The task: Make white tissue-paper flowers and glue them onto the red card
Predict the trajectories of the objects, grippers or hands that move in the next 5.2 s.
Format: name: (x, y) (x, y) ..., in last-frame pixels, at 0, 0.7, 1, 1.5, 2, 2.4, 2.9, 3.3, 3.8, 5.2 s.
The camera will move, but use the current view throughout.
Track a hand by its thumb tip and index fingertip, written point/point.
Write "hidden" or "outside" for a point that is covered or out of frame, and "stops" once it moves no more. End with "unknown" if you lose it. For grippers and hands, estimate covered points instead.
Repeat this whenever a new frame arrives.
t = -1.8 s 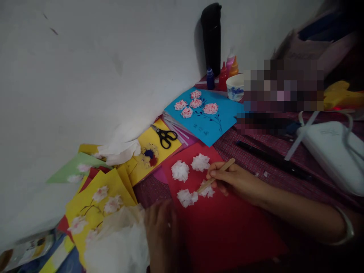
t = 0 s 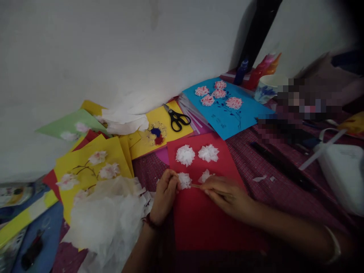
flat wooden stick: (212, 190) (220, 204) (215, 209) (215, 204) (208, 215) (179, 235) (172, 232) (177, 219) (181, 234) (228, 222)
small white tissue square: hidden hidden hidden hidden hidden hidden hidden (162, 222) (161, 241) (188, 230)
left hand: (177, 177)/(179, 183) (121, 199)/(125, 214) (154, 269)/(156, 261) (139, 254)/(146, 244) (158, 249)/(159, 256) (156, 249)/(159, 260) (155, 246)/(159, 256) (139, 239)/(142, 245) (157, 248)/(167, 232) (180, 228)/(182, 222)
right hand: (207, 191)/(200, 194) (212, 201)/(211, 212) (208, 209)/(209, 218) (207, 205)/(207, 212) (200, 219)/(199, 226) (170, 249)/(168, 248) (168, 237)/(168, 244) (168, 221)/(174, 231) (169, 243)/(171, 253) (223, 225)/(219, 243)

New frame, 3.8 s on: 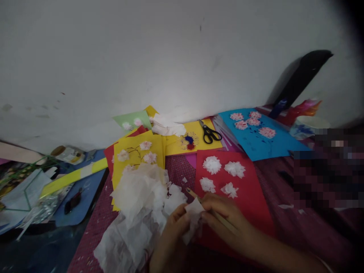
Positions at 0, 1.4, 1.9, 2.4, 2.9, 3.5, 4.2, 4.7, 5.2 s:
flat wooden stick: (210, 211) (253, 215) (245, 221) (249, 223) (250, 220) (236, 210) (223, 210) (222, 216) (241, 219)
small white tissue square: (193, 211) (215, 212) (220, 218) (226, 227) (221, 205) (218, 190) (211, 190) (209, 189) hidden
left hand: (191, 213)/(197, 209) (207, 210)/(206, 211) unknown
right hand: (201, 213)/(200, 222) (248, 214)/(242, 228) (246, 224)/(244, 230) (254, 211)/(252, 219) (250, 220)/(240, 221) (238, 219)/(227, 212) (225, 217)/(216, 214) (221, 217)/(211, 211) (248, 234)/(233, 224)

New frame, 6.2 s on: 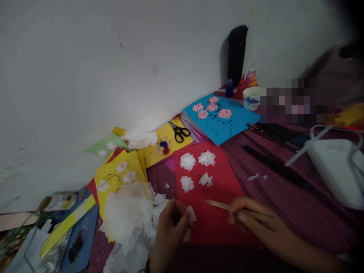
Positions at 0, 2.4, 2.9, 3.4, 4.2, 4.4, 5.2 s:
flat wooden stick: (236, 210) (217, 196) (209, 200) (216, 188) (202, 154) (204, 156) (206, 160)
small white tissue square: (190, 215) (194, 207) (193, 209) (203, 210) (189, 166) (192, 167) (195, 171)
right hand: (235, 212)/(230, 219) (211, 185)/(206, 199) (211, 188)/(213, 200) (215, 175)/(214, 186) (198, 152)/(198, 157) (201, 155)/(200, 160) (202, 161)/(200, 165)

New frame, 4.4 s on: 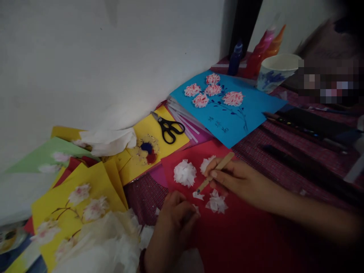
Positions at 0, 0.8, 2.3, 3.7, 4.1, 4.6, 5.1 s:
flat wooden stick: (215, 173) (216, 178) (214, 198) outside outside (203, 258) (174, 271)
small white tissue square: (198, 195) (203, 201) (193, 207) hidden hidden hidden hidden
long white tissue strip: hidden hidden hidden (184, 263) outside (159, 254) outside
left hand: (195, 212)/(197, 216) (191, 207)/(193, 211) (190, 226)/(198, 220) (175, 271)/outside outside outside outside
right hand: (209, 171)/(209, 179) (210, 179)/(209, 188) (209, 197)/(202, 205) outside outside outside outside

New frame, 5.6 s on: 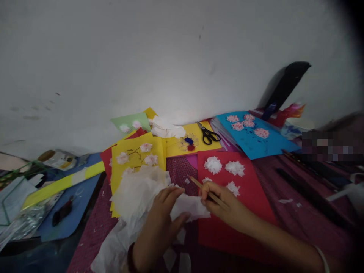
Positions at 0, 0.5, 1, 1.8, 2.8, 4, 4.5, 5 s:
flat wooden stick: (209, 194) (243, 190) (251, 199) (238, 209) (245, 227) (235, 213) (228, 203) (233, 193)
long white tissue strip: (189, 207) (173, 168) (166, 155) stops
small white tissue square: hidden hidden hidden hidden (235, 242) (208, 206) (202, 206) (206, 217)
left hand: (185, 211)/(185, 191) (168, 159)/(170, 167) (170, 159)/(169, 149) (172, 201)/(172, 207) (206, 248)/(205, 246) (203, 199)/(200, 209) (198, 198)/(199, 205) (200, 208)/(201, 214)
right hand: (205, 202)/(205, 201) (242, 193)/(241, 199) (248, 198)/(238, 203) (236, 205)/(232, 218) (240, 237)/(246, 235) (233, 222)/(232, 224) (228, 211)/(226, 217) (227, 192)/(226, 200)

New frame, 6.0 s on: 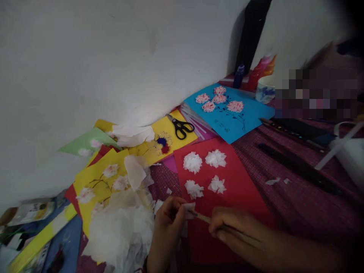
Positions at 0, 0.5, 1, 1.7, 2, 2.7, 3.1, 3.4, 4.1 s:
flat wooden stick: (223, 227) (223, 232) (235, 242) (230, 242) (230, 230) (219, 223) (209, 213) (206, 209) (200, 200)
small white tissue square: (188, 210) (188, 220) (202, 248) (201, 221) (207, 214) (198, 205) (197, 196) (195, 193) (195, 187)
left hand: (184, 206)/(183, 214) (183, 219)/(181, 220) unknown
right hand: (219, 231)/(214, 238) (220, 240)/(204, 238) (234, 253)/(223, 253) (239, 257)/(218, 255) (239, 247)/(224, 248) (223, 234)/(214, 232) (222, 240)/(201, 213) (221, 250)/(199, 212) (214, 242)/(196, 207)

